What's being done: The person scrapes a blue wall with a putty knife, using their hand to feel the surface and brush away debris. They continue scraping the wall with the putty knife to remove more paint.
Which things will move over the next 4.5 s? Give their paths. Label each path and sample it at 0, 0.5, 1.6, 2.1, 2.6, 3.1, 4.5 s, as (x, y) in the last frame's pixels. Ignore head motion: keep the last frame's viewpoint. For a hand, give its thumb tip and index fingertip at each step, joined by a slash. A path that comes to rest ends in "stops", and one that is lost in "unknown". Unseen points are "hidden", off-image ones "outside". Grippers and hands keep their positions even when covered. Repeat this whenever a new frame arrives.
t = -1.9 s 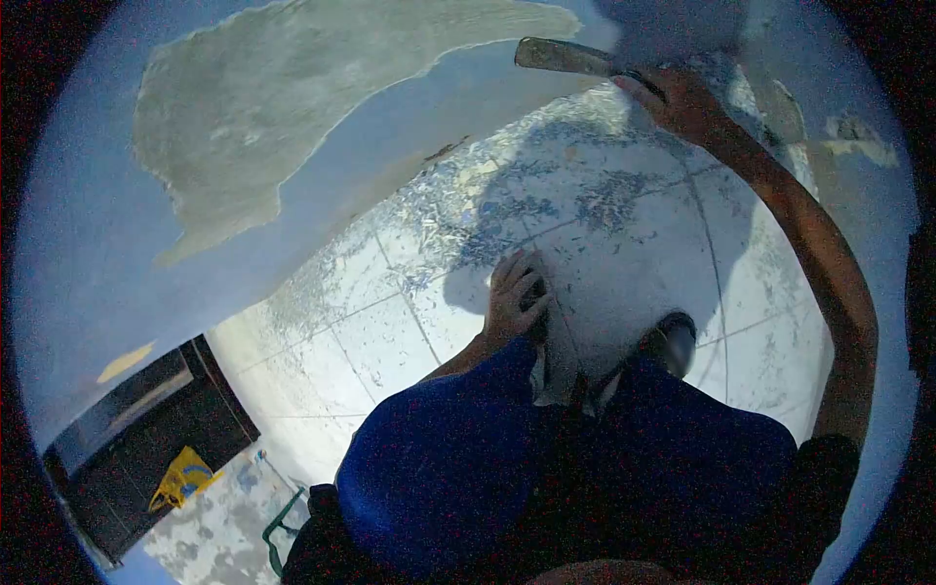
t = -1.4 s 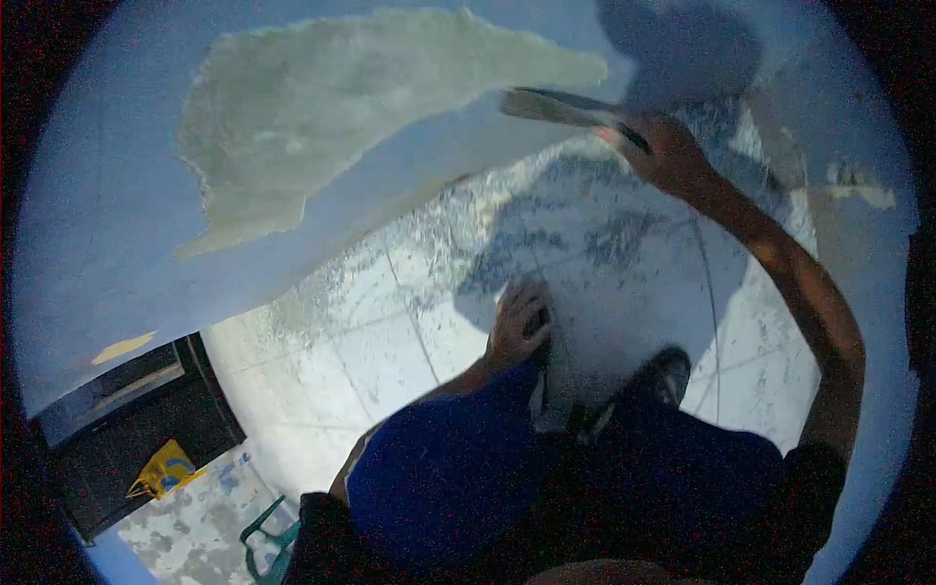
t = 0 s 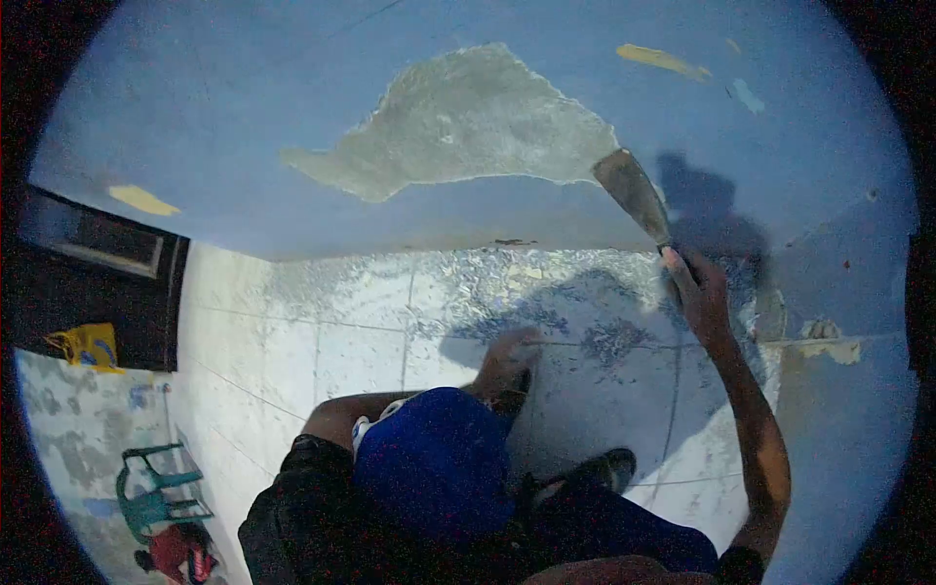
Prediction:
metal putty knife: (648, 212) (556, 156) (557, 164) (555, 155) (549, 155) (559, 152) (567, 159)
left hand: (541, 356)/(540, 336) (505, 113)/(573, 122) (513, 105)/(575, 139) (515, 102)/(570, 130) (499, 80)/(561, 110) (520, 96)/(577, 127) (528, 103)/(585, 141)
right hand: (670, 254)/(666, 262) (596, 201)/(597, 244) (586, 210)/(578, 246) (588, 213)/(578, 244) (581, 206)/(589, 251) (597, 207)/(601, 258) (592, 212)/(590, 232)

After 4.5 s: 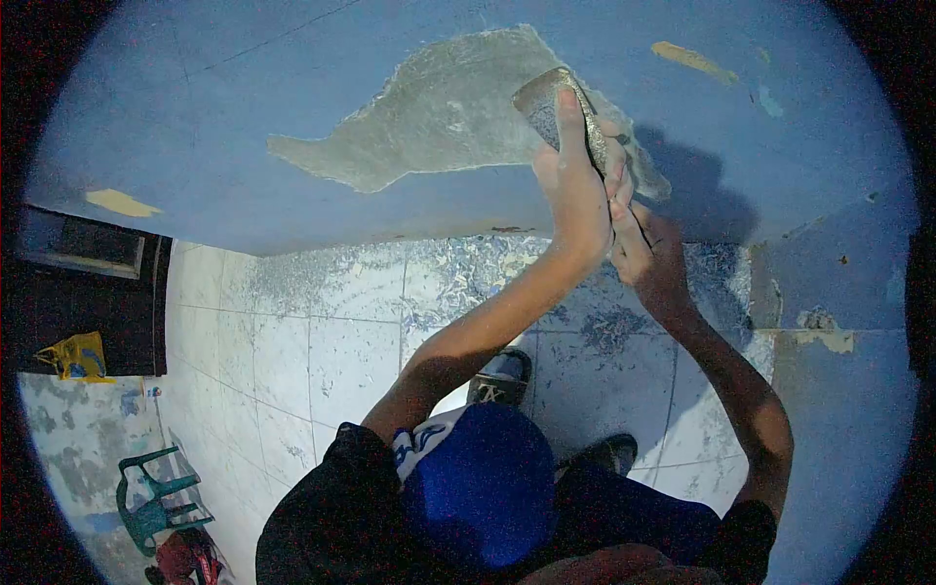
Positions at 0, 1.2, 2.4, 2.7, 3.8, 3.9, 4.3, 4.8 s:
metal putty knife: (589, 154) (540, 165) (547, 175) (536, 178) (542, 179) stops
left hand: (557, 94)/(611, 136) (572, 108)/(579, 158) (585, 138)/(579, 181) (582, 128)/(582, 172) (594, 127)/(587, 174) (593, 123)/(587, 171) (589, 123)/(587, 173) (598, 119)/(593, 171)
right hand: (612, 208)/(606, 227) (536, 215)/(513, 238) (531, 219)/(493, 246) (521, 219)/(488, 250) (532, 226)/(493, 259) stops

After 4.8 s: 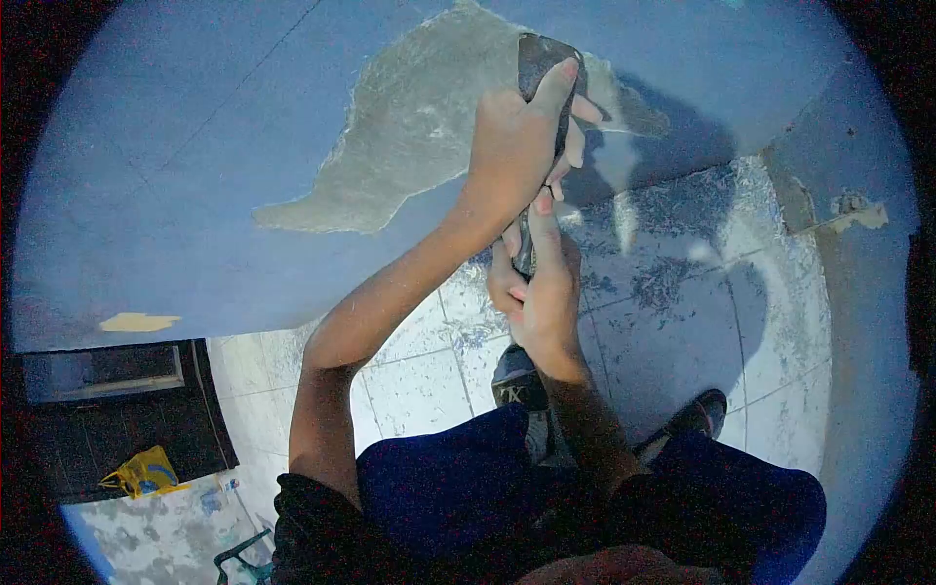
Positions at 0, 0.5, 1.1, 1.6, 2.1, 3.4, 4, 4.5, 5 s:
metal putty knife: (541, 142) (549, 149) (558, 152) (559, 149) (549, 152) (561, 151) (575, 141) (574, 158) (579, 158)
left hand: (574, 66)/(590, 124) (576, 77)/(593, 129) (586, 78)/(605, 132) (589, 73)/(606, 127) (582, 78)/(595, 130) (590, 75)/(603, 128) (599, 74)/(613, 130) (604, 86)/(616, 138) (604, 87)/(620, 134)
right hand: (548, 197)/(516, 247) (558, 197)/(530, 247) (573, 196)/(548, 246) (570, 201)/(541, 252) (562, 201)/(535, 252) (571, 198)/(546, 246) (580, 194)/(554, 237) (590, 199)/(562, 247) (591, 202)/(566, 246)

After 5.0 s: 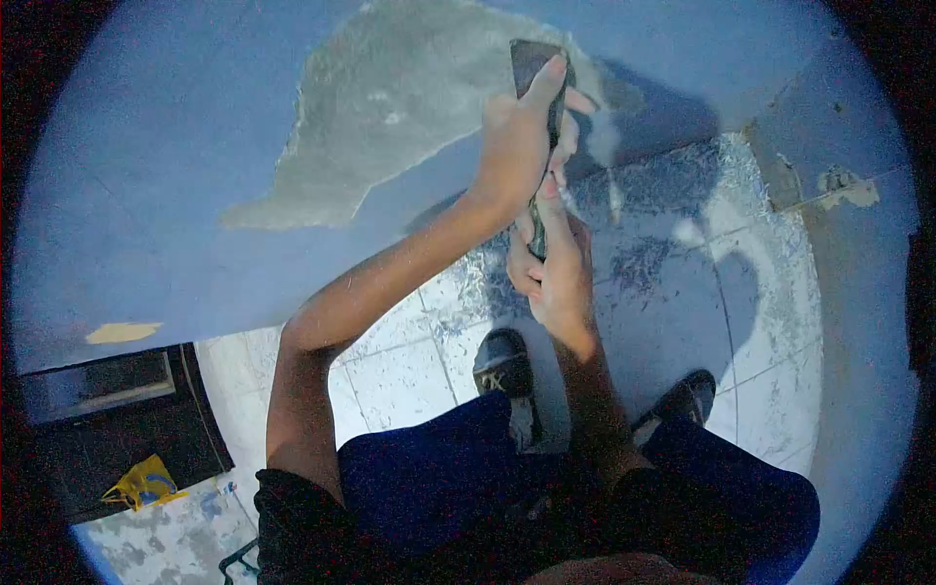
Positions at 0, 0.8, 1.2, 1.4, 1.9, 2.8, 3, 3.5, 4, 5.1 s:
metal putty knife: (538, 136) (541, 133) (550, 125) (554, 125) (549, 129) (592, 85) (492, 65) (496, 115) (567, 130) (559, 120)
left hand: (561, 60)/(583, 109) (570, 52)/(583, 101) (577, 53)/(587, 102) (583, 55)/(589, 103) (581, 56)/(588, 102) (538, 182)/(540, 198) (537, 233)/(531, 237) (535, 249)/(530, 249) (507, 88)/(564, 123) (574, 51)/(601, 102)
right hand: (554, 181)/(529, 230) (554, 173)/(532, 229) (561, 173)/(536, 224) (563, 170)/(540, 223) (559, 172)/(537, 228) (621, 165)/(611, 183) (575, 139)/(583, 146) (579, 186)/(584, 180) (592, 189)/(560, 212) (576, 173)/(550, 211)

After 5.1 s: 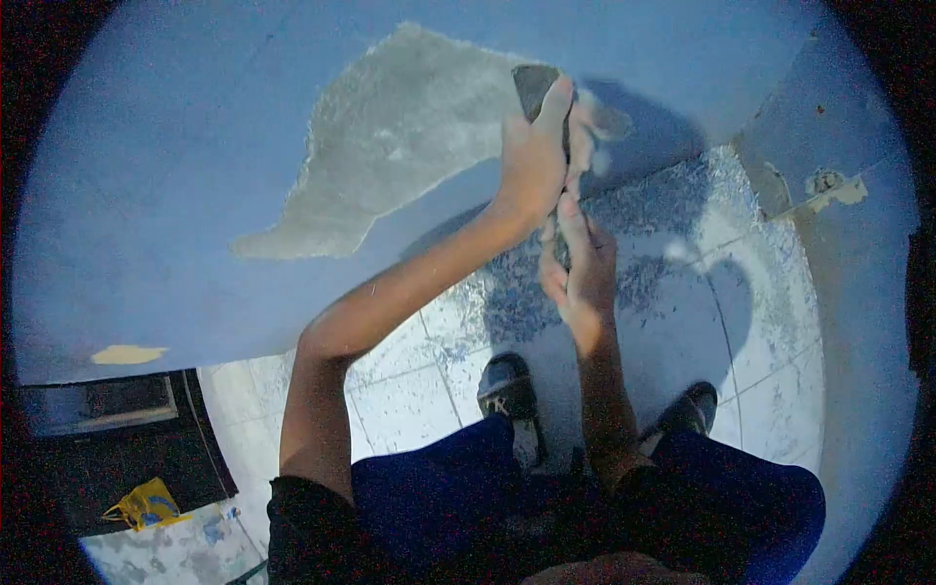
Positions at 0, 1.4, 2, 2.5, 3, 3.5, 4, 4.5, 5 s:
metal putty knife: (551, 154) (487, 149) (488, 154) (492, 164) (509, 161) (532, 168) (599, 134) (578, 144) (543, 169)
left hand: (563, 87)/(590, 134) (502, 69)/(541, 123) (495, 72)/(537, 128) (517, 82)/(544, 138) (528, 86)/(557, 136) (553, 102)/(575, 137) (572, 284)/(559, 278) (559, 277)/(554, 280) (558, 104)/(572, 137)
right hand: (570, 203)/(546, 240) (496, 209)/(474, 253) (498, 210)/(481, 257) (499, 205)/(478, 246) (515, 208)/(496, 247) (549, 206)/(530, 244) (605, 200)/(599, 216) (580, 203)/(571, 229) (552, 211)/(523, 250)

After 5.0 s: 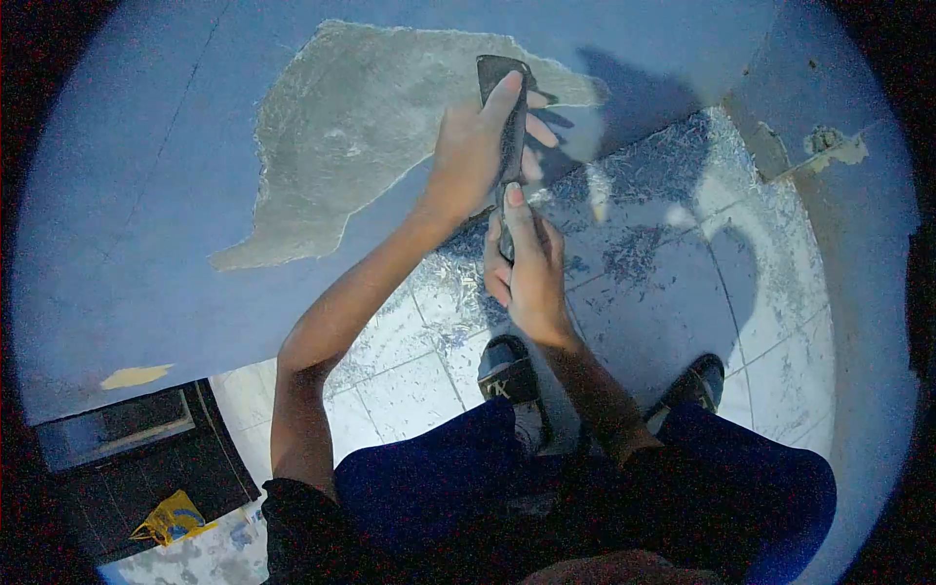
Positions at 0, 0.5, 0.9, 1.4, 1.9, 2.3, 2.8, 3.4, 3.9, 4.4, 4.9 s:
metal putty knife: (506, 146) (501, 142) (512, 135) (526, 138) (534, 140) (539, 148) (549, 147) (559, 148) (567, 142) (559, 148) (553, 151)
left hand: (513, 75)/(537, 108) (529, 78)/(535, 102) (540, 75)/(549, 108) (542, 76)/(555, 114) (546, 78)/(561, 115) (558, 82)/(572, 119) (571, 82)/(584, 121) (578, 91)/(586, 124) (586, 86)/(595, 120) (579, 89)/(588, 124) (582, 93)/(588, 127)
right hand: (519, 190)/(495, 234) (509, 184)/(475, 229) (522, 182)/(490, 232) (534, 184)/(508, 228) (542, 184)/(525, 230) (551, 185)/(538, 229) (559, 180)/(545, 221) (564, 183)/(545, 223) (575, 174)/(555, 214) (568, 179)/(544, 219) (559, 183)/(536, 226)

